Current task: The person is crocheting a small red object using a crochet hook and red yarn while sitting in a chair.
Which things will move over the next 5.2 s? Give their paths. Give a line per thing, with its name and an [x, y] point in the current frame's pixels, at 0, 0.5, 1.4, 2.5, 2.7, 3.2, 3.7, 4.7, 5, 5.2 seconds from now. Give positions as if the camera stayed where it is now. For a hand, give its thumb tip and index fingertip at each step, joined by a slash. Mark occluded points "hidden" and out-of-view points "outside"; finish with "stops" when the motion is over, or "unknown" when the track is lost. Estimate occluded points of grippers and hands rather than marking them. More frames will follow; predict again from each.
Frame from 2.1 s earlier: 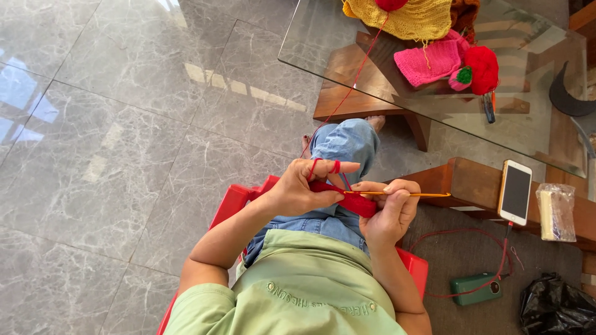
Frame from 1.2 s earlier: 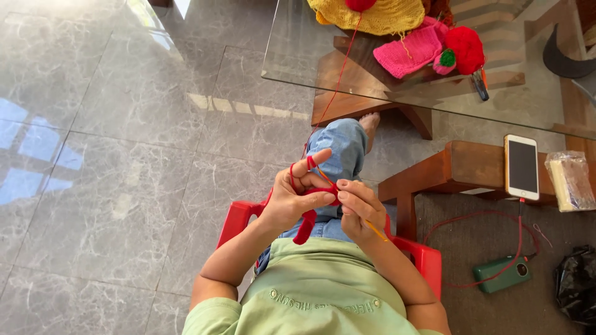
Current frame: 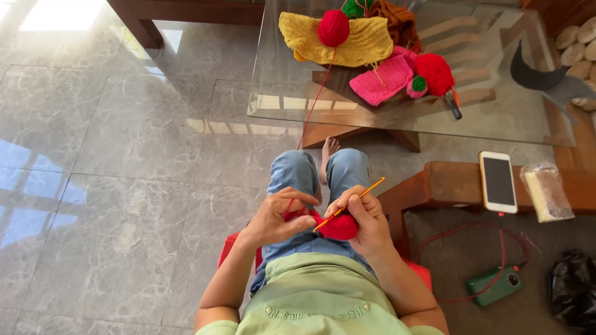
orange crochet hook: [349, 205] [376, 142] [395, 108] [428, 112] [423, 117] [415, 108] [401, 114] [398, 115] [412, 120] [416, 116]
small red crochet piece: [335, 226] [357, 161] [365, 106] [359, 121] [363, 118] [375, 113] [374, 116] [376, 116] [384, 123] [378, 120]
left hand: [314, 217]/[307, 217] [314, 129]/[320, 147] [374, 102]/[357, 73] [366, 117]/[362, 103] [370, 117]/[365, 102] [379, 107]/[362, 66] [382, 114]/[351, 61] [386, 109]/[370, 67] [388, 120]/[381, 77] [376, 113]/[379, 80]
right hand: [354, 196]/[342, 206] [381, 131]/[367, 145] [394, 109]/[386, 103] [440, 113]/[421, 114] [432, 116]/[414, 117] [426, 107]/[409, 110] [404, 119]/[392, 112] [403, 116]/[394, 114] [413, 120]/[409, 117] [430, 113]/[414, 114]

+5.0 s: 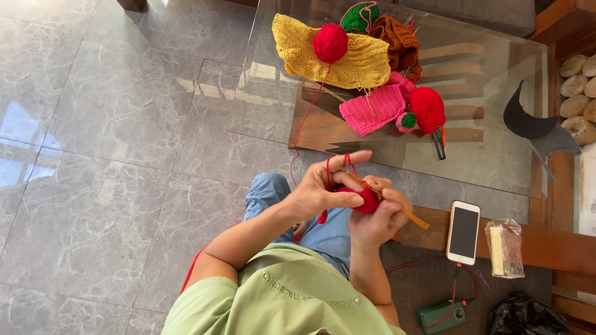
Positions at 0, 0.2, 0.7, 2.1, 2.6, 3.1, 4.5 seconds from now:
orange crochet hook: [388, 200] [393, 196] [397, 197] [395, 223] [385, 200] [395, 198] [408, 221]
small red crochet piece: [359, 200] [354, 197] [343, 197] [354, 201] [355, 198] [372, 211] [355, 207]
left hand: [363, 204]/[364, 153] [352, 197]/[360, 160] [343, 196]/[356, 167] [353, 196]/[360, 158] [354, 192]/[362, 167] [347, 184]/[323, 184] [357, 208]/[346, 129]
right hand: [389, 201]/[386, 195] [407, 198]/[392, 191] [408, 197]/[392, 195] [397, 229]/[387, 215] [393, 202]/[381, 198] [411, 194]/[397, 197] [416, 228]/[401, 217]

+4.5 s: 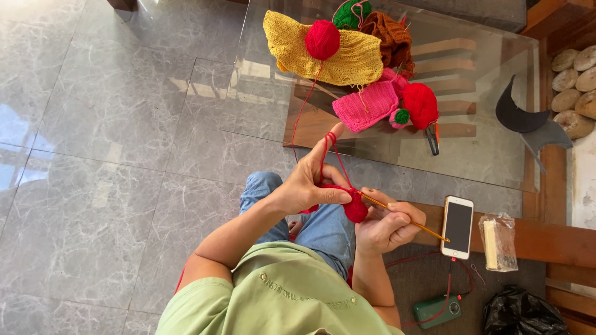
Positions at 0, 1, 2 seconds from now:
orange crochet hook: [403, 217] [383, 210] [375, 201]
left hand: [352, 204]/[340, 125] [353, 199]/[342, 130] [353, 192]/[342, 137]
right hand: [411, 223]/[397, 213] [382, 214]/[371, 198] [378, 200]/[369, 193]

